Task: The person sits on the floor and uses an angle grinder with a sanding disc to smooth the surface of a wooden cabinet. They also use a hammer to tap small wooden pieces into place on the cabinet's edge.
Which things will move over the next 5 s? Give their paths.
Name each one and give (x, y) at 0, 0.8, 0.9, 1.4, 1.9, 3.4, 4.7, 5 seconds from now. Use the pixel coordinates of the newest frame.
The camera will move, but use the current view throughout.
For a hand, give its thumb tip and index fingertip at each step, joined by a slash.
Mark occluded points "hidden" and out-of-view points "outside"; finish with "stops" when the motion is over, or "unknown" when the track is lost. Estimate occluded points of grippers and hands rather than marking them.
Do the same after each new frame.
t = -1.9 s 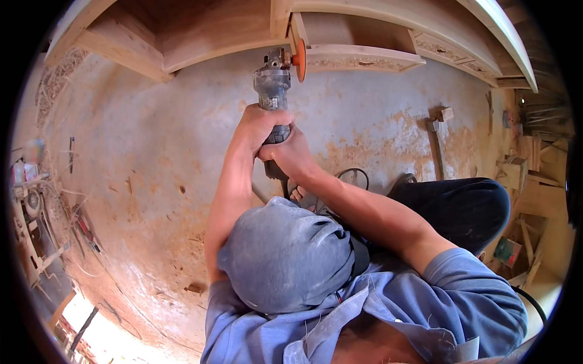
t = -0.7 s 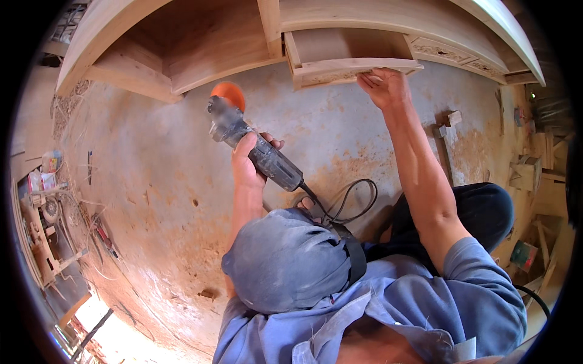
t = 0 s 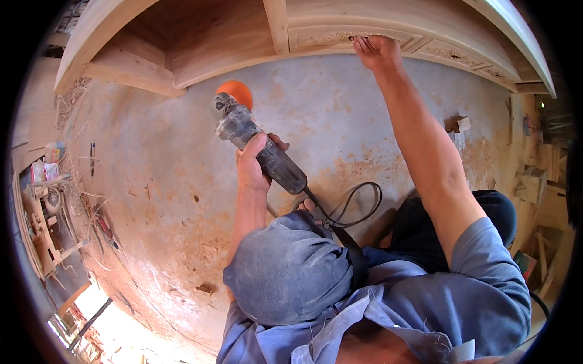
angle grinder with orange sanding disc: (255, 144) (271, 141) (253, 151) (266, 136) (266, 116) (289, 121) (253, 147) (251, 146)
carved wooden drawer: (351, 39) (376, 38) (352, 48) (357, 60) (357, 60) (357, 60) (350, 39) (348, 39)
left hand: (260, 136)/(264, 133) (278, 135)/(283, 133) (259, 144)/(264, 141) (265, 142)/(281, 132) (276, 117)/(278, 123) (301, 120)/(303, 121) (258, 141)/(262, 136) (256, 141)/(259, 136)
right hand: (371, 34)/(368, 33) (382, 45)/(382, 41) (357, 56)/(358, 52) (275, 184)/(270, 165) (257, 156)/(265, 140) (300, 162)/(303, 140) (360, 34)/(357, 30) (360, 35)/(355, 33)

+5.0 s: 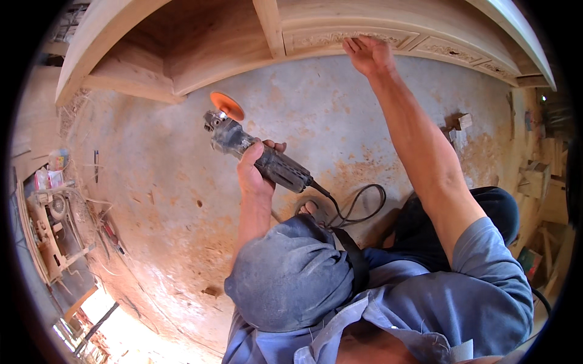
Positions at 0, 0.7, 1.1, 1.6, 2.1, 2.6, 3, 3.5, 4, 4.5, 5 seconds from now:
angle grinder with orange sanding disc: (252, 151) (194, 144) (199, 124) (361, 121) (351, 91) (338, 86) (374, 86) (431, 96) (432, 94) (433, 92) (427, 90)
carved wooden drawer: (346, 40) (365, 41) (367, 62) (363, 57) stops
left hand: (257, 145)/(260, 140) (196, 132)/(193, 124) (210, 104)/(211, 101) (403, 134)/(386, 129) (371, 85)/(373, 88) (356, 82)/(360, 85) (392, 87)/(393, 90) (444, 100)/(442, 104) (449, 99)/(446, 102) (445, 95)/(442, 99) (443, 94)/(440, 97)
right hand: (358, 35)/(354, 33) (352, 41)/(360, 40) (352, 72)/(357, 67) (389, 187)/(383, 147) (365, 137)/(357, 112) (354, 130)/(347, 109) (387, 129)/(380, 112) (438, 134)/(429, 117) (437, 132)/(426, 114) (435, 127)/(424, 111) (432, 127)/(423, 109)

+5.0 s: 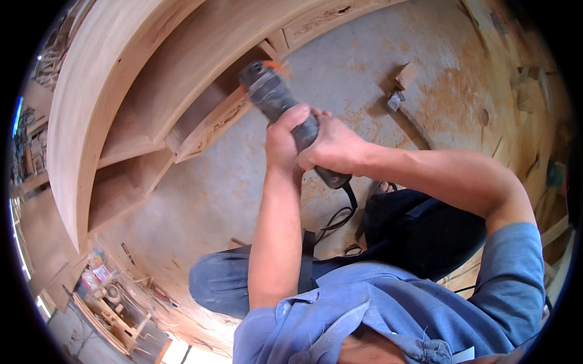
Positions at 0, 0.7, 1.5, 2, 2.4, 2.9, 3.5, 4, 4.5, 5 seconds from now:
angle grinder with orange sanding disc: (287, 113) (216, 159) (180, 192) (188, 185) (208, 162) (296, 107) (212, 154) (182, 190) (293, 130) (326, 139)
left hand: (305, 106)/(311, 105) (257, 126)/(265, 123) (219, 149)/(227, 146) (220, 148)/(229, 143) (252, 126)/(260, 126) (348, 79)/(349, 79) (265, 109)/(273, 109) (217, 147)/(225, 142) (306, 75)/(349, 69) (314, 159)/(316, 146)
right hand: (303, 158)/(306, 126) (268, 176)/(267, 150) (234, 195)/(236, 179) (237, 195)/(236, 169) (262, 178)/(263, 153) (335, 133)/(339, 122) (273, 163)/(273, 149) (232, 193)/(235, 178) (357, 137)/(350, 124) (338, 182)/(330, 162)

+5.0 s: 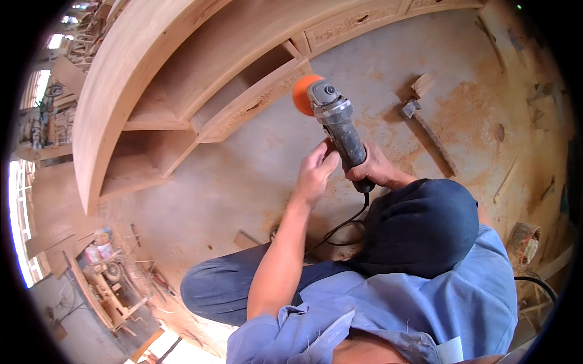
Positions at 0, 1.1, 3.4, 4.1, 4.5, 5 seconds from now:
angle grinder with orange sanding disc: (339, 127) (369, 126) (349, 141) stops
carved wooden drawer: (253, 100) (246, 80) (207, 45) stops
long wooden cabinet: (228, 48) (228, 48) (223, 12) (225, 6) (206, 6) (201, 2)
left hand: (328, 149)/(333, 140) (235, 83)/(216, 65) (100, 53)/(88, 53) (105, 31)/(94, 32) (92, 46)/(88, 40) (89, 53)/(86, 46)
right hand: (350, 176)/(345, 157) (377, 166)/(382, 132) unknown

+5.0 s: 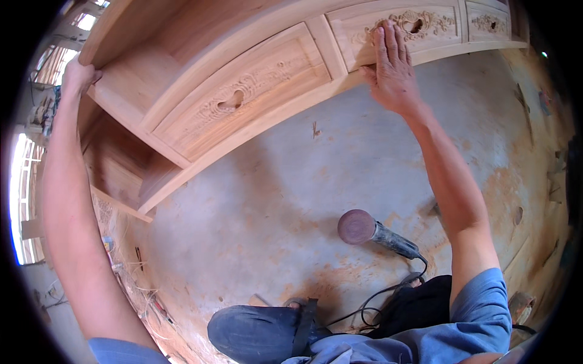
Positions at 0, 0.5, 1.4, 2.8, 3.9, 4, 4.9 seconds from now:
long wooden cabinet: (232, 29) (228, 33) (228, 37) (227, 34) (251, 71) (251, 81) (277, 126)
left hand: (92, 72)/(90, 61) (93, 71)/(90, 60) (96, 75)/(90, 63) (94, 72)/(88, 68) (92, 124)/(84, 94) (98, 129)/(87, 98) (221, 187)/(182, 188)
right hand: (363, 65)/(380, 28) (365, 66)/(381, 28) (373, 71)/(381, 31) (382, 71)/(377, 29) unknown

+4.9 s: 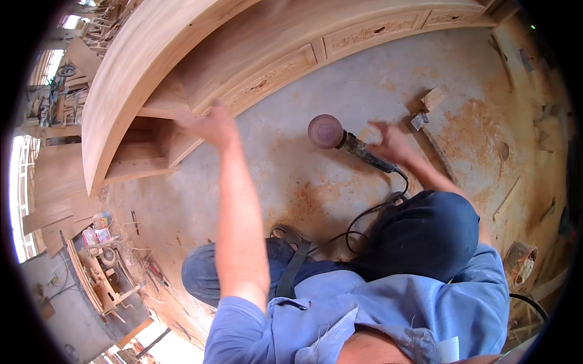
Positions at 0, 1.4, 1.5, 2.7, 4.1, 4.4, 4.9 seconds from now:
angle grinder with orange sanding disc: (353, 147) (376, 139) (377, 137) (316, 114) (305, 117) (355, 100) (349, 95)
left hand: (210, 96)/(180, 102) (393, 159)/(393, 147) (395, 156)/(394, 145) (326, 111)/(327, 103) (317, 106)/(319, 110) (370, 96)/(370, 101) (363, 89)/(364, 94)
right hand: (373, 143)/(372, 119) (393, 177)/(377, 169) (391, 176)/(377, 166) (321, 148)/(312, 137) (308, 140)/(305, 127) (360, 126)/(347, 123) (356, 120)/(346, 118)

